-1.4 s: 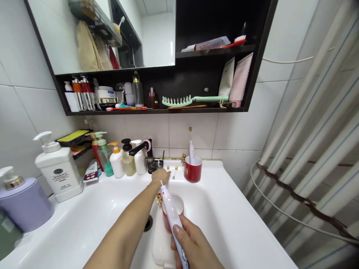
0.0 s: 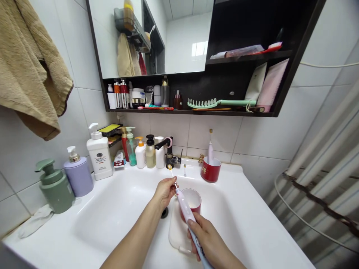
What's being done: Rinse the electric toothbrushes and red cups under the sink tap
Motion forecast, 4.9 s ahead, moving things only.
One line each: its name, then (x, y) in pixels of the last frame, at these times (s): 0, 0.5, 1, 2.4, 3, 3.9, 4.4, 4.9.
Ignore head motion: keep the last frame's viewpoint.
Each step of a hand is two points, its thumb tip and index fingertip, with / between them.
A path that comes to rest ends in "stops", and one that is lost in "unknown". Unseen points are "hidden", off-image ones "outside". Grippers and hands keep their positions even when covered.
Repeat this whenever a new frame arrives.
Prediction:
pink and blue electric toothbrush: (191, 222) (193, 221) (195, 220) (200, 176) (205, 190) (239, 162) stops
red cup with gold handle: (191, 204) (191, 204) (191, 204) (192, 213) (204, 219) (239, 180) (236, 179) (236, 179)
white toothbrush head: (172, 173) (176, 173) (178, 171) (206, 146) (206, 163) (241, 140) (238, 139) (238, 139)
left hand: (177, 178)/(174, 181) (182, 179)/(181, 184) (184, 180)/(185, 184) (188, 202)/(191, 198) (201, 216)/(210, 216) (234, 177)/(238, 173) (188, 193)/(188, 186) (187, 195)/(187, 188)
right hand: (188, 217)/(186, 223) (189, 216)/(188, 222) (191, 214)/(190, 220) (197, 177)/(195, 177) (203, 191)/(200, 190) (238, 162)/(236, 161) (214, 173)/(216, 166) (212, 172)/(219, 164)

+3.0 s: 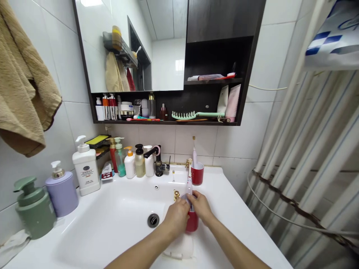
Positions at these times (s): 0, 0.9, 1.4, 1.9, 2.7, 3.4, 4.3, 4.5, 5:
pink and blue electric toothbrush: (190, 191) (217, 163) stops
pink and blue electric toothbrush: (195, 158) (195, 158) (195, 158) (195, 158) (191, 179) (164, 182) (178, 215) (178, 218) (176, 219)
red cup with gold handle: (191, 219) (218, 180) stops
red cup with gold handle: (197, 174) (197, 174) (195, 173) (194, 174) (187, 195) (180, 208) stops
white toothbrush head: (190, 167) (217, 145) stops
white toothbrush head: (194, 142) (194, 142) (194, 142) (194, 142) (191, 156) (147, 155) (161, 175) (161, 177) (159, 178)
left hand: (188, 215)/(195, 214) (213, 177)/(216, 173) (176, 196)/(176, 190) (175, 198)/(175, 192) (178, 186)/(175, 180) (162, 175)/(161, 171) (166, 183)/(167, 183) stops
right hand: (188, 193)/(186, 193) (216, 164)/(216, 163) (197, 175)/(199, 169) (196, 175)/(201, 167) (192, 197)/(192, 197) (184, 207)/(182, 197) (175, 216)/(172, 217) (175, 216)/(172, 218) (174, 217)/(171, 220)

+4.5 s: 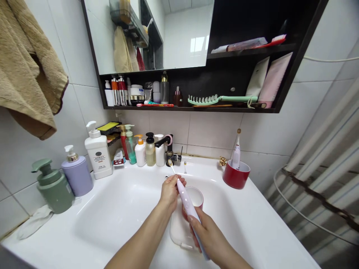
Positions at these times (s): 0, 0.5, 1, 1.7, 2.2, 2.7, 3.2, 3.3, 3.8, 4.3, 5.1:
pink and blue electric toothbrush: (191, 213) (189, 213) (187, 217) (199, 202) (200, 203) (189, 212) (191, 213) (192, 214) (193, 212) (198, 209) (204, 170)
red cup with gold handle: (194, 202) (194, 202) (194, 202) (194, 202) (194, 202) (194, 202) (194, 202) (194, 202) (194, 202) (194, 202) (205, 191)
white toothbrush head: (185, 167) (185, 167) (185, 167) (185, 165) (185, 164) (171, 170) (175, 170) (176, 169) (178, 169) (192, 160) (207, 146)
white toothbrush head: (173, 168) (171, 170) (167, 176) (193, 164) (190, 168) stops
left hand: (178, 176)/(180, 177) (176, 176)/(178, 177) (169, 174)/(172, 175) (194, 168)/(193, 167) (188, 170)/(186, 170) (175, 170)/(175, 173) (179, 173)/(180, 176) (181, 174)/(182, 177) (184, 174)/(184, 177) (186, 175)/(187, 175) (202, 190)/(206, 186)
right hand: (190, 213)/(185, 213) (189, 214)/(184, 216) (189, 219)/(188, 226) (204, 203)/(195, 207) (201, 205)/(197, 211) (188, 214)/(187, 220) (189, 213)/(187, 217) (190, 212)/(188, 217) (192, 208)/(190, 221) (197, 196)/(193, 205) (202, 170)/(200, 171)

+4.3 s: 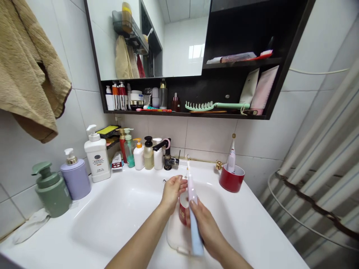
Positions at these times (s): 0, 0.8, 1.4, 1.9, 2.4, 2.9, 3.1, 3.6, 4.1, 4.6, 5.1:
pink and blue electric toothbrush: (231, 162) (231, 162) (231, 162) (231, 162) (234, 165) (236, 167) (233, 180) (186, 192) (197, 230) (205, 238) (206, 238)
pink and blue electric toothbrush: (194, 211) (201, 173) (209, 155) stops
red cup with gold handle: (232, 178) (232, 178) (232, 178) (232, 178) (234, 181) (235, 185) (232, 203) (189, 217) (189, 206) stops
red cup with gold handle: (185, 208) (201, 194) (208, 172) stops
white toothbrush head: (188, 164) (203, 150) (211, 137) stops
white toothbrush head: (233, 140) (233, 140) (233, 140) (233, 140) (233, 140) (240, 143) (239, 152) (184, 158) (201, 175) (213, 184) (216, 185)
left hand: (182, 178)/(184, 178) (198, 193)/(202, 189) (208, 169)/(210, 167) (216, 154)/(199, 132) (197, 141)/(212, 166) (204, 180)/(208, 198) (211, 188)/(209, 191) (186, 182)/(185, 177) (204, 209)/(204, 204) (206, 213)/(213, 225) (209, 214)/(212, 227)
right hand: (193, 198)/(189, 207) (198, 173)/(197, 174) (208, 157)/(207, 155) (227, 155)/(241, 135) (238, 149)/(227, 172) (234, 181)/(235, 183) (231, 202)/(230, 200) (192, 222)/(189, 221) (209, 192)/(201, 188) (213, 193)/(209, 195) (214, 193)/(211, 196)

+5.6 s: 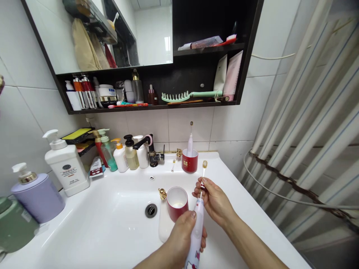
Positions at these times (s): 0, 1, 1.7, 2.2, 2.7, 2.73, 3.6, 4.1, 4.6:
pink and blue electric toothbrush: (196, 234) (158, 203) (175, 218) (185, 224) stops
white toothbrush head: (204, 172) (165, 167) stops
white toothbrush head: (173, 165) hidden (196, 172) (201, 176) (200, 174) (200, 174) (196, 175) (197, 174) (199, 174)
left hand: (195, 210)/(200, 223) (153, 179)/(160, 186) (175, 194)/(184, 206) (185, 199)/(194, 213) (187, 203)/(196, 214) (187, 203)/(197, 214) (184, 202)/(193, 212) (184, 201)/(193, 211) (187, 203)/(196, 212)
right hand: (203, 177)/(200, 180) (166, 163)/(167, 162) (188, 173)/(187, 177) (198, 178)/(197, 185) (196, 180)/(198, 189) (196, 180)/(198, 189) (191, 182)/(195, 194) (193, 182)/(195, 194) (195, 180)/(195, 192)

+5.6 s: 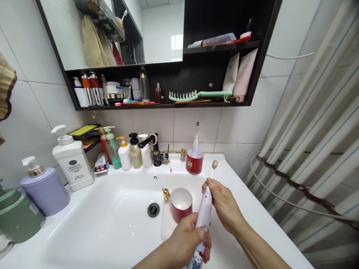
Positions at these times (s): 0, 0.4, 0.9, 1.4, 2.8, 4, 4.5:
pink and blue electric toothbrush: (202, 224) (193, 219) (180, 207) (177, 217) (179, 183) (222, 150) (222, 149)
pink and blue electric toothbrush: (195, 148) (195, 148) (195, 148) (195, 148) (195, 148) (195, 148) (194, 157)
red cup with gold handle: (181, 204) (181, 204) (181, 204) (181, 204) (182, 217) (223, 168) (219, 166)
red cup with gold handle: (195, 162) (195, 162) (195, 162) (195, 162) (195, 162) (195, 162) (193, 173)
white toothbrush head: (213, 172) (197, 160) (158, 163) (153, 169) (181, 152) (225, 130) (223, 129)
left hand: (208, 227)/(207, 226) (198, 209)/(201, 212) (171, 183)/(176, 184) (162, 179)/(168, 182) (178, 207)/(183, 202) (219, 166)/(224, 168) (195, 176)/(196, 177)
right hand: (209, 179)/(205, 191) (197, 189)/(188, 195) (180, 209)/(177, 192) (175, 212)/(167, 205) (178, 183)/(177, 184) (220, 151)/(217, 150) (212, 158)/(211, 153)

